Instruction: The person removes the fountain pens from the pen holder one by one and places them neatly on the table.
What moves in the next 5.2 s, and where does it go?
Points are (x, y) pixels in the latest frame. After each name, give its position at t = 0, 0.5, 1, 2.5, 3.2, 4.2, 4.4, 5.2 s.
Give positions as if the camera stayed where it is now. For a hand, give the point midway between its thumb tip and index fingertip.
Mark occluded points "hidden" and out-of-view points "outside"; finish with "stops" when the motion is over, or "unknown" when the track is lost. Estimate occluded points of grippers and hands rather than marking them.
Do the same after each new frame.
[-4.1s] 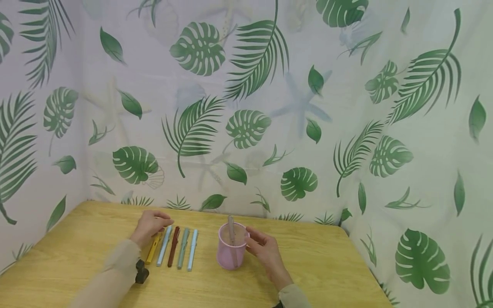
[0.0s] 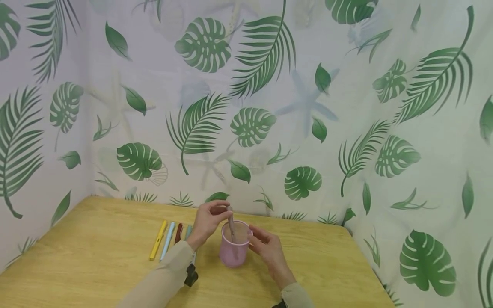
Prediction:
pale pinkish-gray fountain pen: (232, 230) (229, 223) (224, 215) (199, 217) (182, 219) (164, 224) (161, 227) (149, 234)
left hand: (240, 205) (236, 200) (230, 191) (208, 191) (195, 193) (184, 199) (182, 200) (173, 209)

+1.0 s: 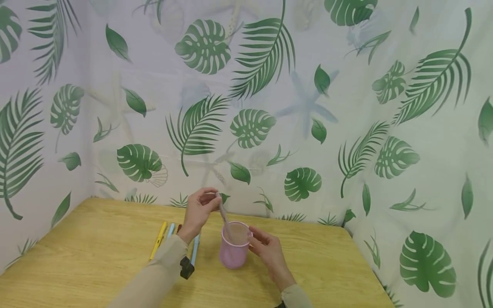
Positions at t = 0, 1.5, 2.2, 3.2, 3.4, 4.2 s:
pale pinkish-gray fountain pen: (224, 216) (199, 218) (182, 221) (164, 225) (161, 228) (149, 235)
left hand: (230, 192) (208, 192) (195, 194) (184, 200) (182, 201) (173, 210)

